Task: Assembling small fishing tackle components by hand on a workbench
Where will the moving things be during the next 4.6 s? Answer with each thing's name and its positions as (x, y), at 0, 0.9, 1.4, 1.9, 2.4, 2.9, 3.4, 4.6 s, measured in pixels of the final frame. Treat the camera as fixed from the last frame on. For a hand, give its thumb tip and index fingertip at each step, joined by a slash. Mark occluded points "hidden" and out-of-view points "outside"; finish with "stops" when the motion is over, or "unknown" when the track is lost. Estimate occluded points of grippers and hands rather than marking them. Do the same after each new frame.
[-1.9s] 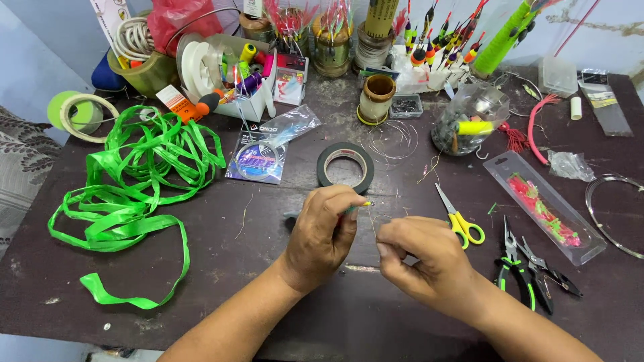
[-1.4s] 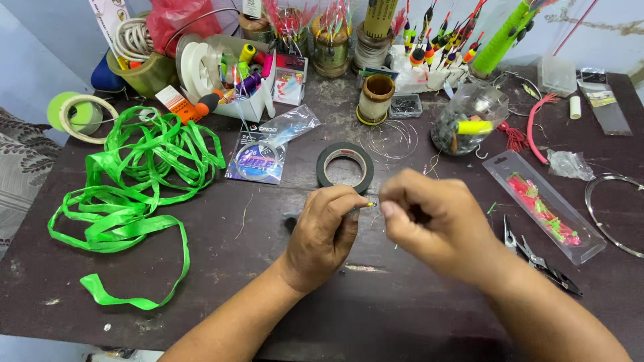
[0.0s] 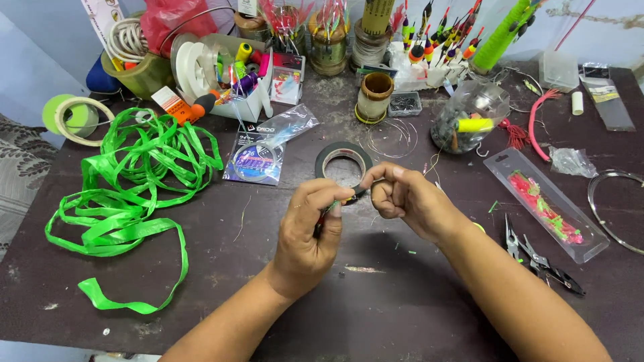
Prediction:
small green and yellow fishing lure: (339, 202) (344, 196) (365, 147) (371, 151) (365, 146) (377, 153) (376, 162) (356, 201)
thin yellow tying thread: (364, 193) (371, 199) (430, 170) (390, 150) (381, 153) (388, 169) (399, 177) (434, 168)
left hand: (335, 206)/(350, 190) (338, 200)/(354, 186) (356, 158)/(381, 136) (363, 163)/(386, 139) (362, 152)/(378, 136) (369, 164)/(390, 143) (373, 168)/(386, 156) (355, 206)/(368, 193)
right hand: (396, 172)/(365, 183) (385, 200)/(371, 203) (473, 122)/(461, 113) (397, 118)/(367, 114) (378, 161)/(374, 157) (390, 184)/(386, 179) (406, 192)/(410, 193) (369, 211)/(361, 210)

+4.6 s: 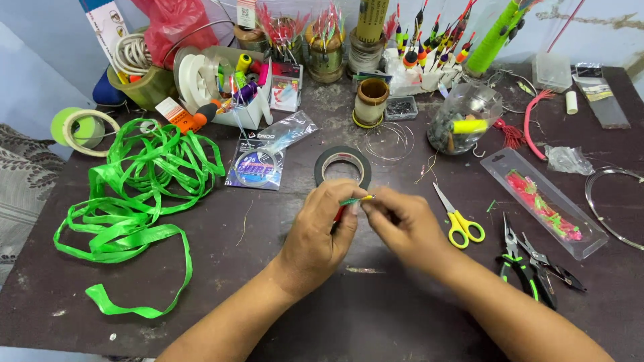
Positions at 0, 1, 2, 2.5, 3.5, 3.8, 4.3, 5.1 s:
small green and yellow fishing lure: (353, 200) (360, 217) (352, 215) (354, 212) (359, 219) (356, 214) (359, 217) (358, 222)
thin yellow tying thread: (429, 168) (418, 177) (389, 186) (368, 222) (428, 172) (396, 193) (407, 182) (377, 203)
left hand: (352, 206)/(364, 192) (355, 223)/(368, 211) (349, 218)/(362, 206) (353, 217)/(362, 205) (358, 224)/(369, 213) (354, 220)/(364, 205) (357, 223)/(366, 210) (358, 225)/(371, 215)
right hand: (367, 211)/(359, 210) (387, 213)/(381, 213) (373, 222)/(358, 217) (371, 244)/(362, 244) (372, 214)/(362, 209) (373, 242)/(374, 249) (387, 239)/(387, 243) (382, 189)/(372, 192)

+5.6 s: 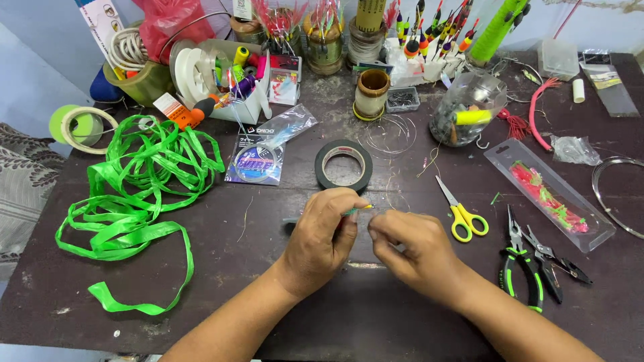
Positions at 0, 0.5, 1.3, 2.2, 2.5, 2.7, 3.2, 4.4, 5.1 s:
thin yellow tying thread: (390, 191) (405, 180) (426, 165) (413, 176) (377, 201) (425, 166) (399, 189) (426, 164) (410, 171)
right hand: (377, 234)/(379, 242) (384, 227)/(386, 230) (367, 214)/(354, 206) (389, 216)/(390, 222) (378, 182)/(370, 184) (371, 199)/(364, 196) (372, 233)/(373, 238) (374, 219)/(374, 227) (382, 209)/(379, 210)

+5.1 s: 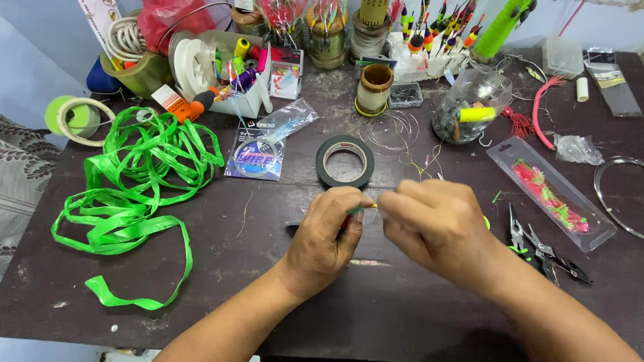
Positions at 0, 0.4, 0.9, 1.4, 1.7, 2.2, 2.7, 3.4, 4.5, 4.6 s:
thin yellow tying thread: (417, 167) (379, 195) (432, 160) (409, 191) (422, 183) (380, 197) (402, 187) (418, 183) (430, 163) (400, 193)
right hand: (387, 206)/(384, 207) (379, 175)/(368, 178) (375, 196)/(364, 191) (373, 243)/(377, 246) (369, 243)/(380, 242) (384, 175)/(381, 177) (367, 229)/(369, 238) (379, 244)/(382, 248) (366, 228)/(367, 235) (365, 234)/(366, 237)

